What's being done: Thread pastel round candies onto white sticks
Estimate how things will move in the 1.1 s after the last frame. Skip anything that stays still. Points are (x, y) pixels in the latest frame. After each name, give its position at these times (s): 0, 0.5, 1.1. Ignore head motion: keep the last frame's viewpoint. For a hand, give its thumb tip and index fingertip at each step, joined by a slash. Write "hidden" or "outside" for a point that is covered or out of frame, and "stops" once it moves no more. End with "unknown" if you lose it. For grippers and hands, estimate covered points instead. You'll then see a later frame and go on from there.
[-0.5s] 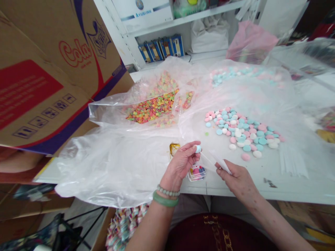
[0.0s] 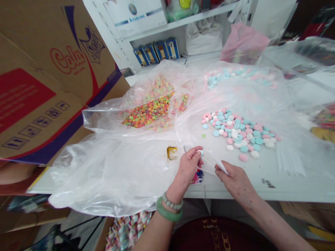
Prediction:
bundle of white sticks: (221, 166) (221, 165) (219, 159)
left hand: (202, 152)/(204, 149) (206, 154)/(211, 154) (215, 157)/(220, 158)
right hand: (217, 171)/(217, 175) (218, 169)/(217, 173) (216, 161)/(213, 165)

